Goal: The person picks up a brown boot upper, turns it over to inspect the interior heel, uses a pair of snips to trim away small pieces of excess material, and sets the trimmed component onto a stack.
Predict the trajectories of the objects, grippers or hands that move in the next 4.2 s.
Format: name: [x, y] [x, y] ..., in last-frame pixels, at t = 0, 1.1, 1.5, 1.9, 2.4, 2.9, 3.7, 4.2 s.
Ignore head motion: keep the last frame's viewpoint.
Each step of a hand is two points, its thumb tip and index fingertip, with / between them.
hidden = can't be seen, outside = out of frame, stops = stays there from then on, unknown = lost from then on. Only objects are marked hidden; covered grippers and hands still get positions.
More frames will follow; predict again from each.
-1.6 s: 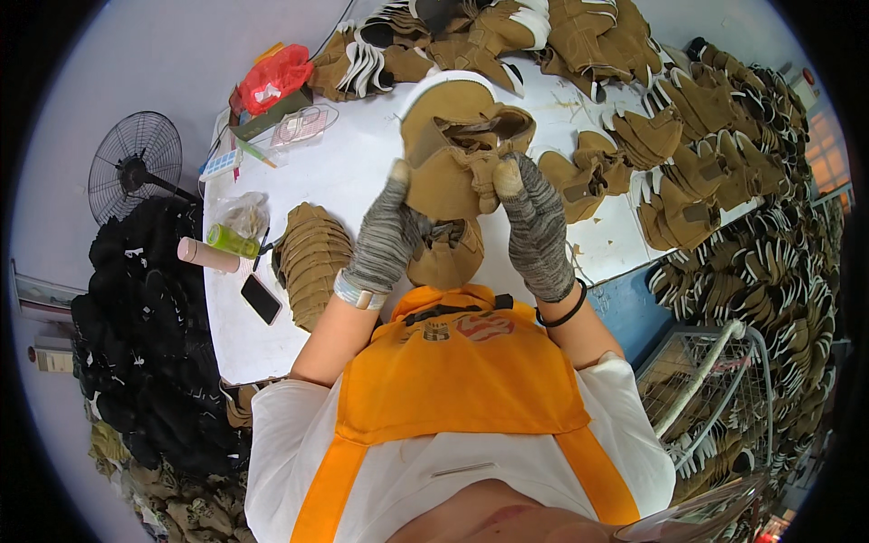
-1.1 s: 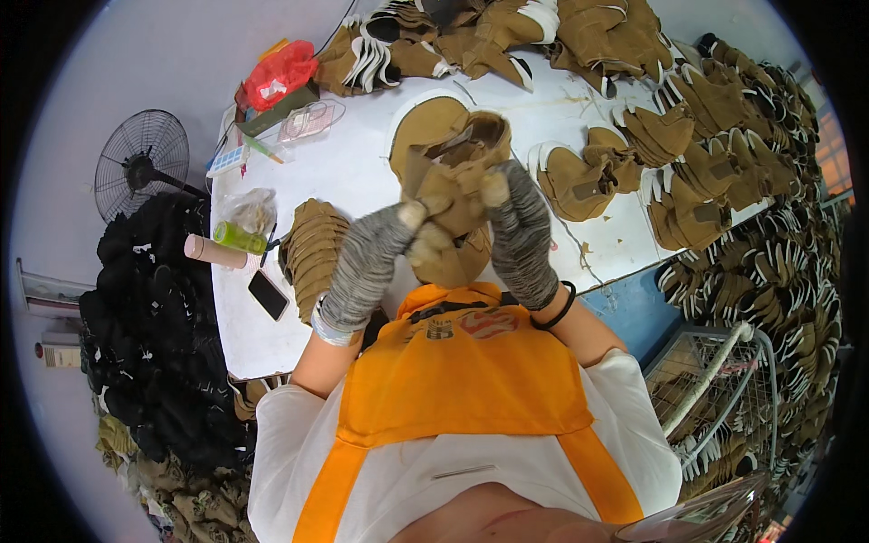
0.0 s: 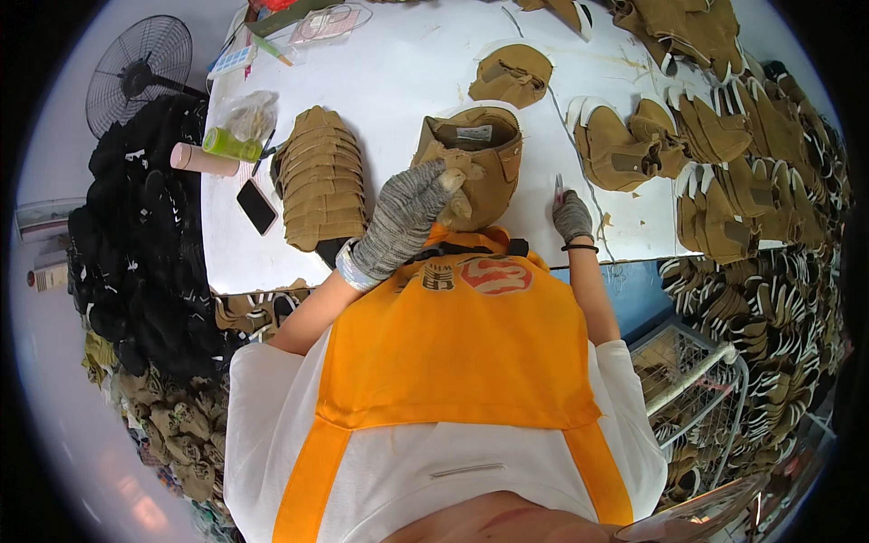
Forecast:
brown boot upper with white toe edge: [471, 163] [462, 148] [463, 148] [465, 151] [469, 152] [479, 161] [506, 142] [516, 134]
pink thread snips: [558, 191] [485, 180] [494, 178] [510, 166] [555, 159] [578, 204] hidden hidden
left hand: [452, 188]/[463, 174] [478, 201]/[483, 194] [478, 202]/[484, 197] [476, 203]/[483, 195] [470, 202]/[474, 205] [457, 184]/[474, 190] [371, 167]/[399, 178] [402, 206]/[420, 207]
right hand: [555, 198]/[563, 198] [502, 192]/[493, 155] [507, 192]/[496, 158] [513, 186]/[508, 156] [559, 168]/[559, 144] [578, 208]/[585, 201] [564, 159]/[540, 131] [602, 136]/[566, 113]

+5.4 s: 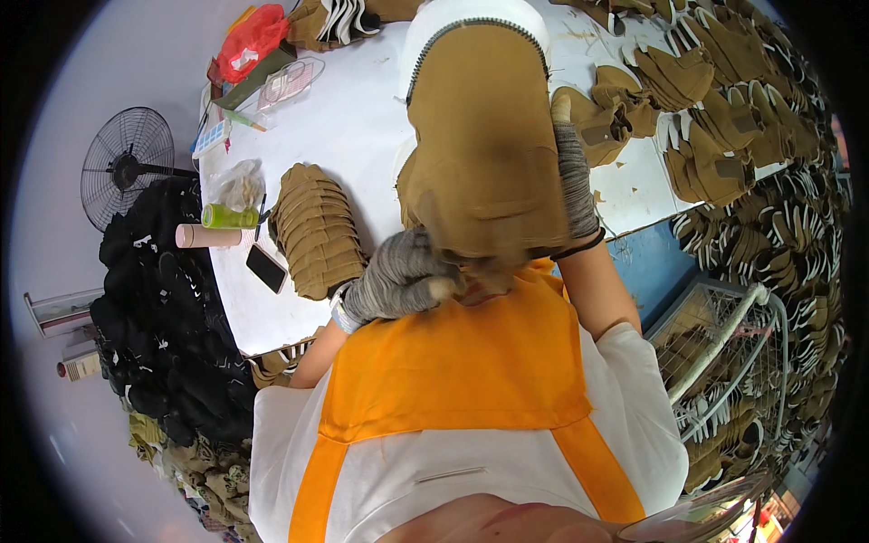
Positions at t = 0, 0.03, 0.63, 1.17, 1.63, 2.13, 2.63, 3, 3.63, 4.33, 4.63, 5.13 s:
brown boot upper with white toe edge: [482, 149] [485, 148] [445, 162] [432, 157] [438, 168] [441, 189] [437, 184] [435, 169] [438, 171] [445, 172] [444, 174] [438, 190]
left hand: [443, 285]/[445, 277] [434, 273]/[441, 268] [388, 222]/[410, 177] [363, 177]/[383, 163] [386, 211]/[404, 190] [391, 212]/[404, 196] [455, 199]/[422, 143] [462, 225]/[433, 163] [459, 225]/[430, 174] [451, 219]/[423, 169] [444, 225]/[412, 181] [450, 208]/[412, 167]
right hand: [566, 105]/[504, 98] [568, 104]/[500, 97] [503, 136]/[458, 137] [473, 143]/[468, 144] [478, 163]/[478, 162] [487, 172]/[489, 166] [450, 144]/[448, 124] [435, 177]/[438, 154] [440, 175]/[442, 167] [495, 112]/[501, 102] [474, 95]/[479, 83] [470, 56]/[470, 53]

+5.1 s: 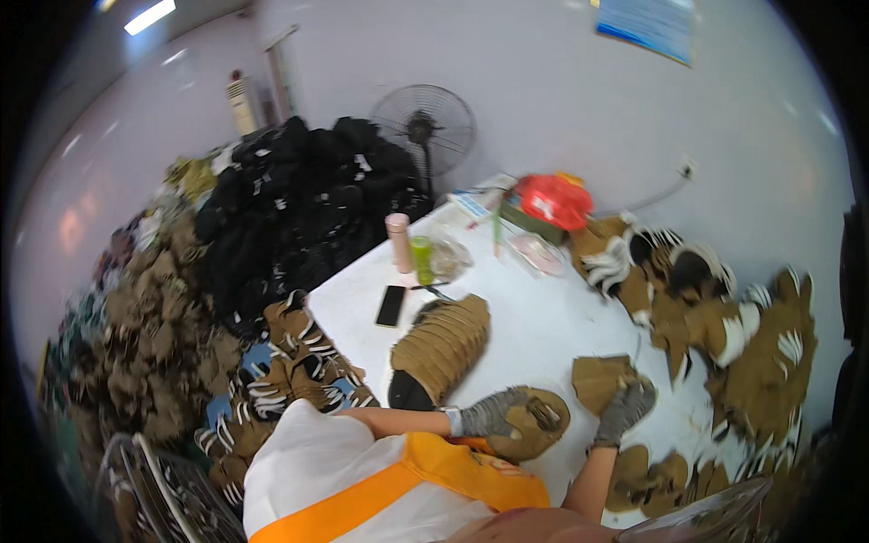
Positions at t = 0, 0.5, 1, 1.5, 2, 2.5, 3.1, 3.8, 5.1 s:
brown boot upper with white toe edge: [530, 421] [520, 416] [508, 436] [508, 436] [508, 436] [508, 436] [508, 436] [508, 436] hidden
brown boot upper with white toe edge: [606, 383] [597, 385] [609, 395] [538, 383] [525, 406] [532, 407] [543, 364] [541, 377] [562, 435]
brown boot upper with white toe edge: hidden [570, 392] [543, 477] stops
left hand: [519, 435]/[533, 395] [491, 416]/[499, 398] [517, 386]/[530, 381] [519, 349]/[557, 359] [510, 370]/[540, 378] [514, 385]/[541, 382] [483, 386]/[512, 345] [488, 344]/[530, 365] [522, 409]/[542, 413]
right hand: [629, 381]/[631, 379] [630, 392]/[639, 385] [646, 408]/[652, 407] [562, 440]/[578, 427] [605, 428]/[595, 421] [578, 440]/[593, 430] [572, 450]/[561, 440] [552, 427]/[552, 407] [635, 479]/[648, 441]

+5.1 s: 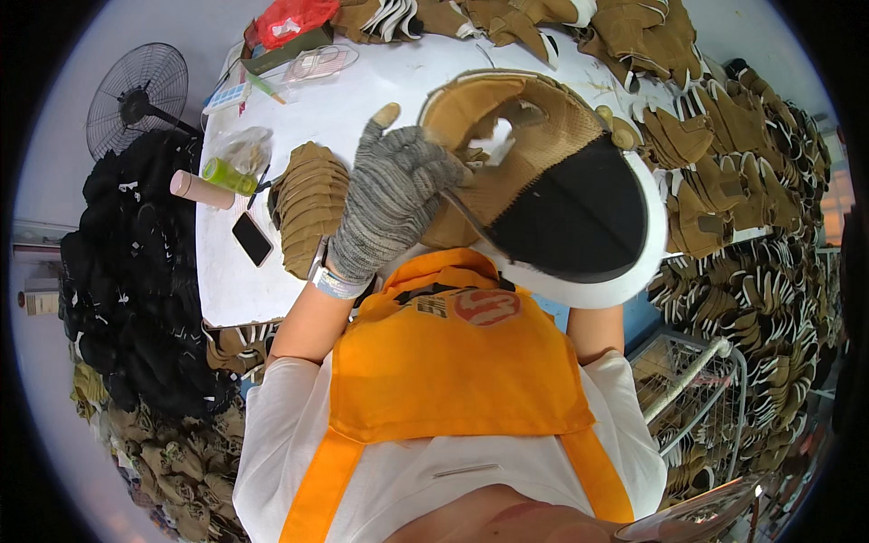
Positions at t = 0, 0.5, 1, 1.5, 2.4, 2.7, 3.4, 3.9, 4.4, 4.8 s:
brown boot upper with white toe edge: [536, 176] [509, 145] [461, 179] [463, 181] [467, 180] [465, 179] [472, 177] [476, 183] [452, 185] [451, 171]
left hand: [441, 190]/[466, 174] [436, 143]/[444, 146] [418, 176]/[421, 189] [417, 183]/[419, 189] [418, 183]/[419, 192] [423, 171]/[425, 183] [455, 149]/[433, 120] [477, 165]/[475, 132] [454, 173]/[448, 148] [468, 225]/[466, 183]
right hand: [634, 164]/[607, 116] [594, 127]/[565, 122] [497, 168]/[499, 153] [512, 134]/[492, 143] [505, 157]/[494, 157] [509, 143]/[496, 151] [529, 115]/[503, 116] [505, 123]/[498, 116] [477, 134]/[469, 131] [490, 176]/[481, 161]

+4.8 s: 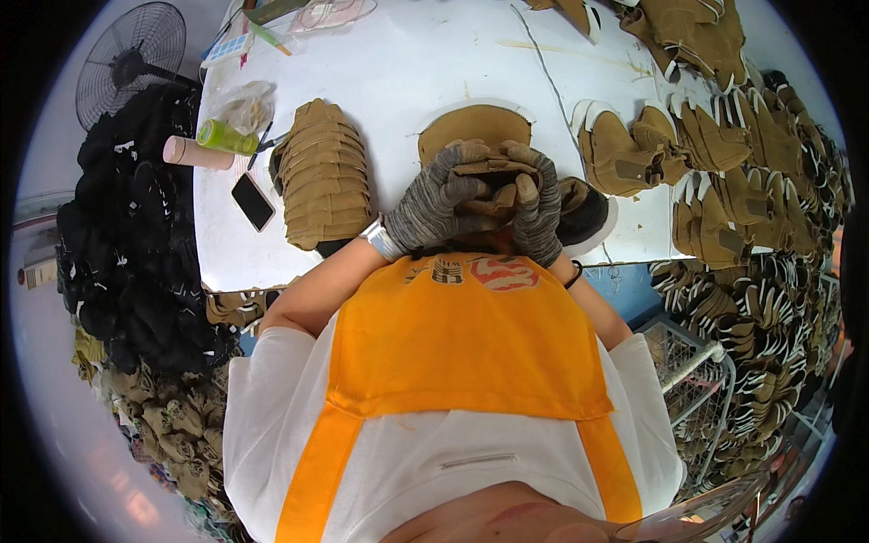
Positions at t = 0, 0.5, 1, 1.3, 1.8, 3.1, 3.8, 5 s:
brown boot upper with white toe edge: [481, 160] [485, 158] [482, 183] [486, 171] [485, 149] [456, 165] stops
brown boot upper with white toe edge: [580, 210] [580, 210] [580, 210] [580, 210] [562, 221] [639, 224] [621, 207] [567, 137]
small stack of nested brown boot uppers: hidden [478, 183] [476, 201] [479, 191] [480, 171] [455, 170] stops
left hand: [493, 220]/[498, 177] [487, 199]/[462, 107] [477, 237]/[465, 153] [476, 211]/[461, 137] [475, 181]/[452, 111] [503, 132]/[537, 146] [535, 190]/[513, 120] [478, 127]/[525, 151]
right hand: [525, 172]/[515, 151] [526, 135]/[505, 127] [532, 182]/[515, 152] [525, 170]/[532, 147] [583, 226]/[620, 220] [646, 175]/[630, 139] [750, 284]/[738, 251] [530, 227]/[516, 196]

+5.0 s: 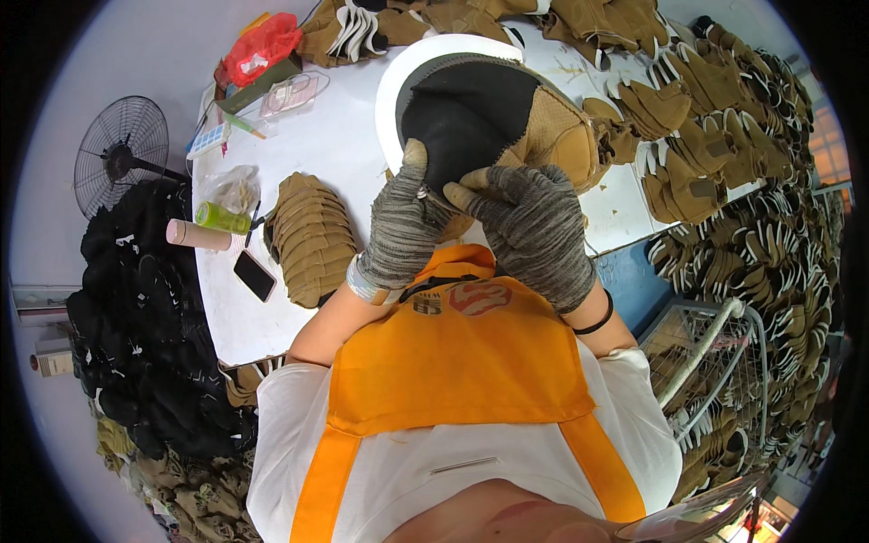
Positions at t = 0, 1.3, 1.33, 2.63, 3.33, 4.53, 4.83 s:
brown boot upper with white toe edge: [482, 129] [507, 159] [506, 156] [435, 134] [419, 128] [441, 115] [440, 118]
left hand: [410, 143]/[459, 155] [477, 200]/[485, 176] [479, 199]/[487, 174] [403, 161]/[435, 156] [382, 172]/[389, 145] [474, 185]/[449, 143] [471, 181]/[453, 144]
right hand: [478, 212]/[457, 189] [590, 148]/[570, 132] [594, 148]/[578, 132] [549, 196]/[527, 200] [607, 173]/[569, 181] [538, 151]/[550, 113] [532, 155]/[527, 129]

